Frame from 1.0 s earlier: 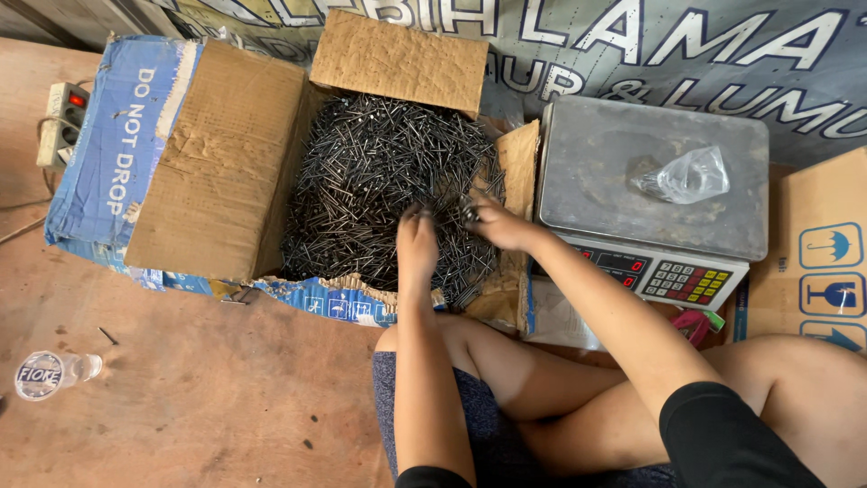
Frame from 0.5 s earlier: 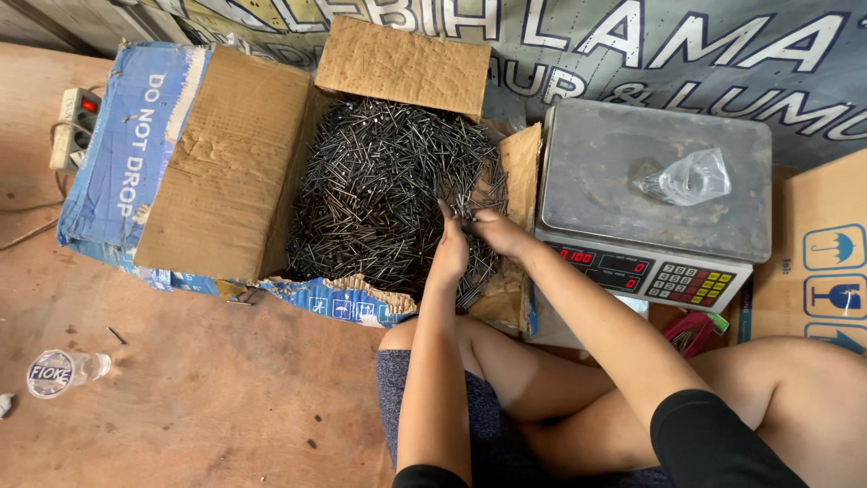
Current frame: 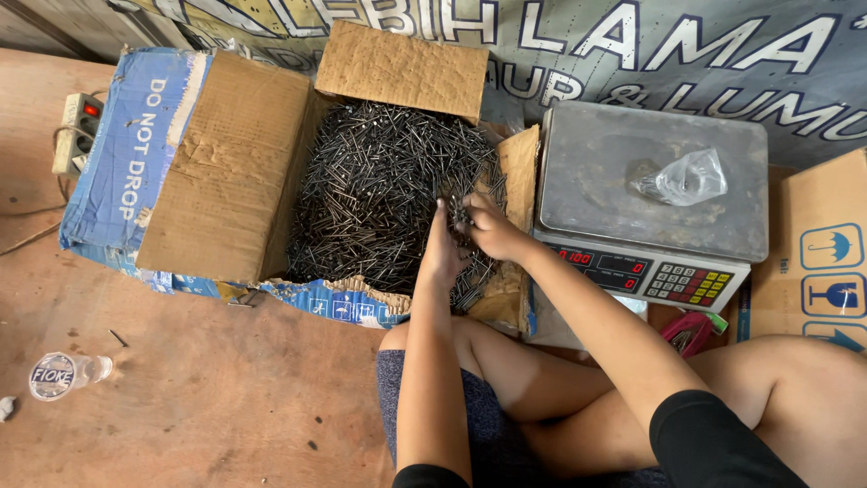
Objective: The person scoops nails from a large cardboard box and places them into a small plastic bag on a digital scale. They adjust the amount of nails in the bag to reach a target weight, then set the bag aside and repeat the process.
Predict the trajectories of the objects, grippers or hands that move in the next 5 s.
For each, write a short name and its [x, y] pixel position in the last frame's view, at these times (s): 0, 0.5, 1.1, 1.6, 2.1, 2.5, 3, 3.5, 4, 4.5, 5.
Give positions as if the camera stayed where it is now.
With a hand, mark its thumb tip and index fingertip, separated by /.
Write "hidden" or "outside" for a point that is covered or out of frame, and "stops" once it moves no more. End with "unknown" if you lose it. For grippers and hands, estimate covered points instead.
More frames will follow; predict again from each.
handful of dark nails: [461, 217] [456, 229] [476, 224] [473, 224] [478, 209] [480, 208] [480, 202] [505, 205] [734, 145] [690, 165] [671, 174]
small clear plastic bag: [684, 179] [684, 179] [684, 179] [684, 179] [684, 179] [684, 179] [684, 179] [684, 179] [684, 179] [673, 182] [655, 185]
left hand: [438, 198]/[449, 209] [458, 201]/[472, 210] [452, 204]/[444, 214] [462, 220]/[455, 223] [470, 215]/[466, 206] [481, 218]/[464, 200] [475, 212]/[469, 200] [496, 241]/[463, 205] [663, 211]/[695, 186] [675, 177]/[684, 170] [657, 180]/[659, 177]
right hand: [439, 233]/[453, 227] [443, 250]/[452, 234] [454, 244]/[464, 248] [484, 266]/[483, 259] [468, 213]/[479, 218] [462, 206]/[469, 210] [453, 211]/[460, 204] [474, 220]/[487, 212] [696, 157]/[716, 158] [667, 177]/[672, 173] [677, 190]/[674, 181]

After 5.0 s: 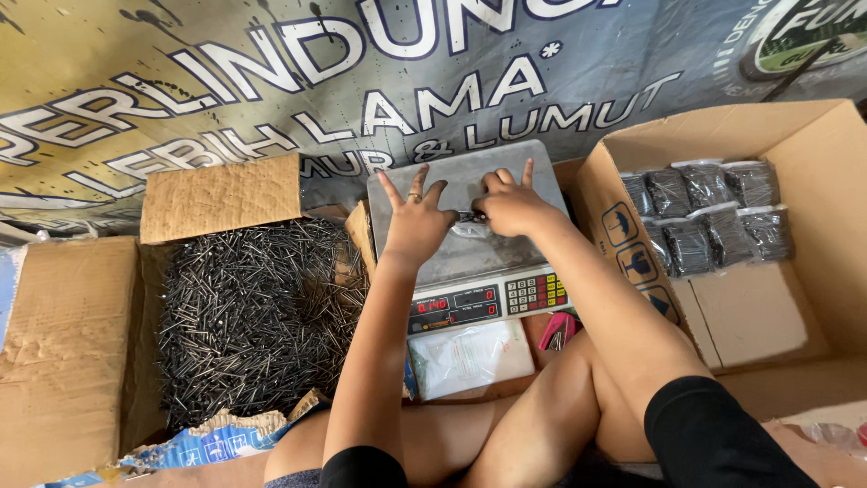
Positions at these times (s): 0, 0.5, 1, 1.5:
right hand: [482, 228]/[482, 219] [484, 222]/[485, 210] [477, 229]/[484, 217] [500, 220]/[504, 209]

